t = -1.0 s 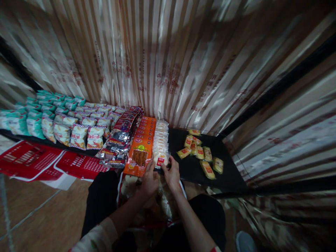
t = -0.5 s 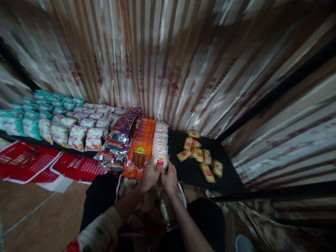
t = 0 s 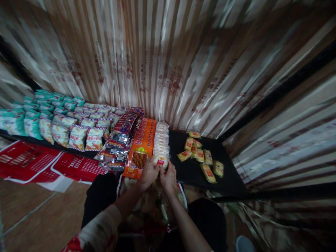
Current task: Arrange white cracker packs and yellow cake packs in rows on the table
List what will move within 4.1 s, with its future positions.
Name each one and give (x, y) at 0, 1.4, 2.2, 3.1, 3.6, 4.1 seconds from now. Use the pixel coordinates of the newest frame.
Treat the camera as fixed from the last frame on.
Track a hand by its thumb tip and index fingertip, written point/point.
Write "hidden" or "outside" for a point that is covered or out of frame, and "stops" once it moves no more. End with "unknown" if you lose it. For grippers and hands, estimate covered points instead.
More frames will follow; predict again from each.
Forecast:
white cracker pack with red label: hidden hidden hidden (148, 201) (174, 180) (184, 141)
left hand: (157, 166)/(157, 157) (135, 188)/(132, 178) (132, 191)/(133, 189) (149, 192)/(148, 193) (164, 179)/(163, 168) (186, 151)/(185, 146)
right hand: (162, 165)/(167, 161) (138, 194)/(133, 186) (137, 192)/(131, 186) (152, 198)/(151, 194) (180, 181)/(177, 179) (189, 143)/(186, 143)

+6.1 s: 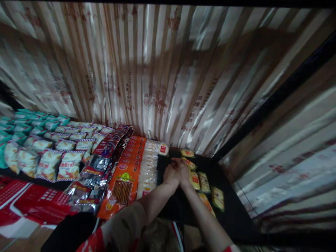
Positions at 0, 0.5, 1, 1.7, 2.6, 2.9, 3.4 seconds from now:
right hand: (175, 165)/(171, 160) (164, 226)/(161, 218) outside/(120, 240) (122, 250)/(123, 234) outside/(141, 236) outside/(139, 234) outside/(143, 251)

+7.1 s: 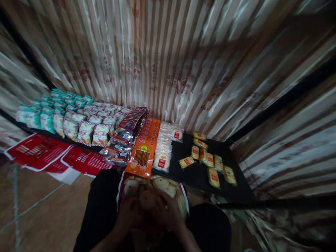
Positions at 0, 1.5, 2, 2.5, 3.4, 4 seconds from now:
left hand: (135, 206)/(141, 202) (127, 201)/(132, 196) (136, 197)/(137, 192) unknown
right hand: (160, 197)/(155, 193) (135, 221)/(134, 216) (135, 218)/(135, 212) (138, 208)/(135, 211) (142, 201)/(139, 198) (144, 199)/(140, 196)

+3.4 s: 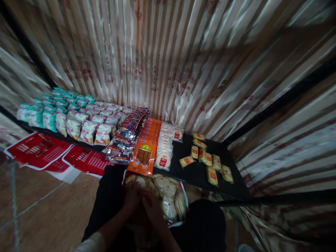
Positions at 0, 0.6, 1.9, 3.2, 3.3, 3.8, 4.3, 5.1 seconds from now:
white cracker pack with red label: hidden (141, 198) (171, 176) (178, 139) stops
left hand: (140, 194)/(138, 183) (135, 196)/(140, 194) (170, 181)/(168, 179) (185, 141)/(182, 141) (184, 141)/(183, 140) (186, 140)/(187, 143) (194, 181)/(193, 178) (131, 216)/(136, 209)
right hand: (144, 198)/(141, 195) (147, 197)/(143, 193) (181, 185)/(179, 180) (184, 141)/(182, 140) (184, 140)/(183, 140) (185, 141)/(185, 138) (190, 168)/(187, 164) (148, 211)/(143, 205)

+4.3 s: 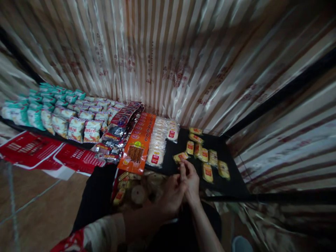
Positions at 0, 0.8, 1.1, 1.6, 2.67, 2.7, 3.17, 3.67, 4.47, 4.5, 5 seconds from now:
white cracker pack with red label: hidden (130, 209) (129, 207) (145, 196) (183, 170) (185, 166) (179, 140) (173, 139) stops
left hand: (185, 180)/(185, 177) (120, 215)/(126, 208) (123, 206)/(123, 203) (136, 197)/(137, 192) (175, 185)/(177, 171) (176, 183)/(178, 168) (185, 156)/(181, 146) unknown
right hand: (182, 165)/(180, 161) (137, 210)/(133, 204) (139, 205)/(137, 198) (152, 200)/(149, 195) (187, 174)/(187, 169) (189, 171)/(188, 167) (183, 143)/(182, 141) (177, 142)/(177, 141) (178, 143)/(178, 141) (179, 144)/(178, 141) (173, 177)/(169, 169)

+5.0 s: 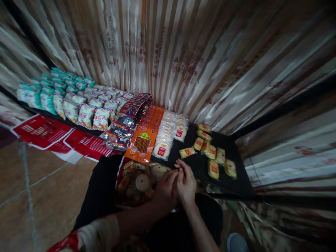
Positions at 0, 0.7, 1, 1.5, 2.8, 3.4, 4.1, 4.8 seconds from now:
white cracker pack with red label: hidden hidden (144, 190) (159, 179) (200, 141) (195, 143) (180, 136) (180, 136)
left hand: (174, 186)/(178, 172) (141, 189)/(144, 183) (139, 183)/(143, 180) (151, 173)/(155, 180) (190, 174)/(193, 161) (186, 170)/(186, 160) (187, 149)/(183, 143) (185, 145)/(182, 141)
right hand: (180, 169)/(177, 161) (151, 192)/(146, 186) (152, 186)/(149, 179) (165, 179)/(166, 173) (203, 146)/(204, 147) (198, 147)/(198, 148) (186, 138)/(185, 139) (186, 138)/(188, 135)

